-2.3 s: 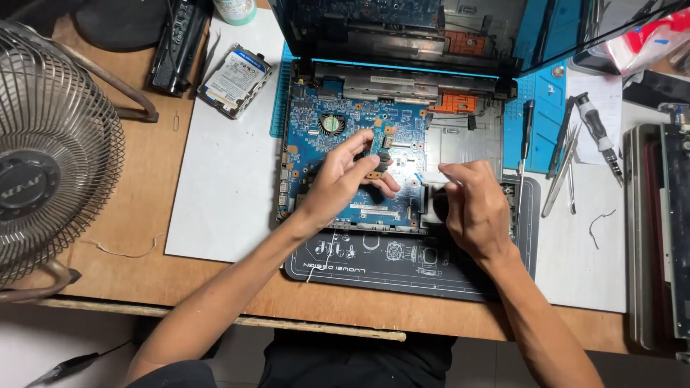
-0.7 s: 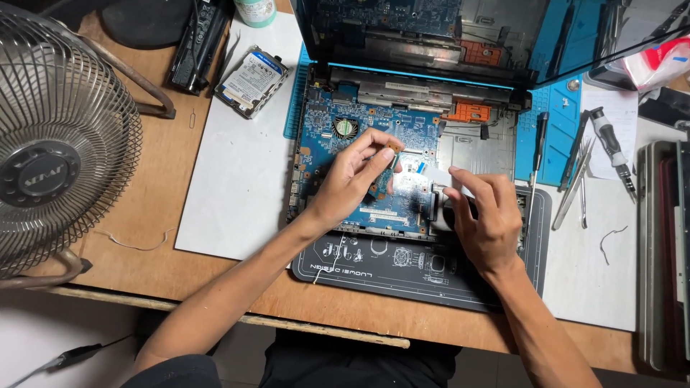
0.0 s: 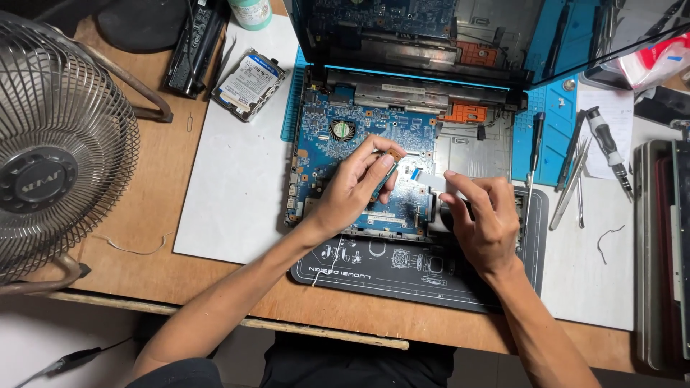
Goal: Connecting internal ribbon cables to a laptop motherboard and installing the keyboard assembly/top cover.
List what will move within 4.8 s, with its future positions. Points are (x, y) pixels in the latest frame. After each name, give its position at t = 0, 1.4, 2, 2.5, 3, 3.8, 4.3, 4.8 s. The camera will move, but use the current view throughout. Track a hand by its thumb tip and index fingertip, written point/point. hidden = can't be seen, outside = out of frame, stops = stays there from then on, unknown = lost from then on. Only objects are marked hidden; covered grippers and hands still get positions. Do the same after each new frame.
small blue circuit board: (387, 175) (389, 168) (398, 178) (399, 168) (401, 170) (408, 138) stops
white ribbon cable with blue ends: (433, 181) (426, 190) (430, 190) (430, 187) (428, 185) (447, 124) (444, 128) (439, 131)
left hand: (386, 160)/(403, 153) (413, 188)/(414, 199) (406, 179)/(431, 156) (393, 177)/(409, 155) (393, 173)/(408, 166) (419, 120)/(426, 111) (414, 116)/(418, 111) (410, 114)/(413, 112)
right hand: (446, 193)/(450, 173) (430, 193)/(434, 177) (435, 193)/(439, 180) (434, 192)/(439, 179) (436, 192)/(436, 177) (443, 126)/(444, 110) (442, 132)/(445, 117) (440, 135)/(441, 119)

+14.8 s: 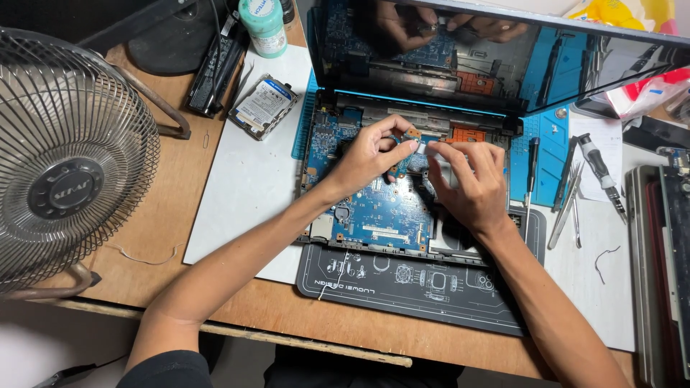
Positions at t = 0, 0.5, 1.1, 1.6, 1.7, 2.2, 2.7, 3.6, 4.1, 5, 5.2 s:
small blue circuit board: (403, 155) (413, 144) (421, 137) (413, 123) (409, 120) (399, 114) (393, 114) (393, 122) (394, 122) stops
white ribbon cable with blue ends: (429, 151) (447, 153) (457, 157) (447, 158) (446, 157) (432, 156) (418, 162) (405, 171) (404, 173) (395, 175) (387, 175)
left hand: (416, 145)/(420, 135) (417, 149)/(420, 132) (419, 153)/(417, 146) (408, 133)/(411, 133) (404, 127)/(406, 129) (396, 118)/(399, 126) (391, 116)/(396, 124) (389, 121)/(391, 126) (392, 125)/(392, 128) (396, 126)/(396, 124) (399, 126)/(402, 124)
right hand: (432, 157)/(431, 143) (442, 152)/(442, 138) (445, 147)/(449, 133) (433, 161)/(442, 140) (440, 168)/(445, 143) (471, 187)/(454, 150) (476, 191)/(453, 152) (459, 172)/(450, 151) stops

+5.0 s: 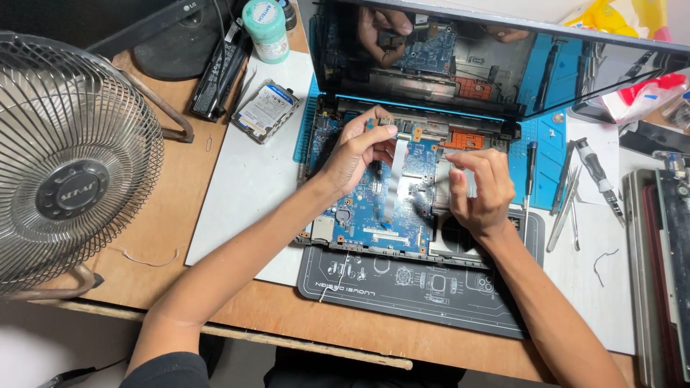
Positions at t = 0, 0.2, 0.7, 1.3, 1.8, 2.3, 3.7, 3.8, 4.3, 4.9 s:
small blue circuit board: (396, 128) (398, 128) (406, 134) (413, 146) (414, 158) (417, 163) (415, 169) (416, 166) (412, 164) (408, 164)
white ribbon cable with blue ends: (395, 178) (387, 178) (382, 180) (380, 183) (372, 186) (369, 189) (382, 175) (385, 172) stops
left hand: (395, 130)/(396, 128) (398, 129)/(401, 128) (406, 133)/(407, 131) (416, 144)/(416, 149) (422, 152)/(424, 154) (419, 157)/(422, 164) (392, 186)/(411, 142) (394, 185)/(413, 137) (395, 191)/(413, 136) (392, 190)/(412, 134)
right hand: (454, 171)/(447, 155) (454, 171)/(447, 156) (448, 164)/(444, 157) (432, 169)/(439, 147) (416, 184)/(421, 147) (419, 186)/(422, 150) (407, 195)/(417, 149) (409, 190)/(420, 145) (403, 192)/(418, 143) (403, 192)/(414, 147)

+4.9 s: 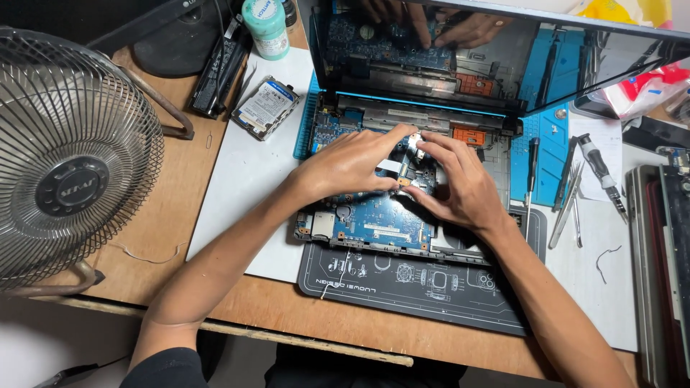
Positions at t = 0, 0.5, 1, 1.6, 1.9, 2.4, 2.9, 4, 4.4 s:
right hand: (405, 188)/(416, 142) (405, 188)/(417, 141) (404, 190)/(418, 142) (412, 185)/(417, 148) (413, 185)/(417, 148) (414, 183)/(416, 150) (418, 173)/(419, 149) (431, 165)/(424, 149) (431, 165)/(425, 150)

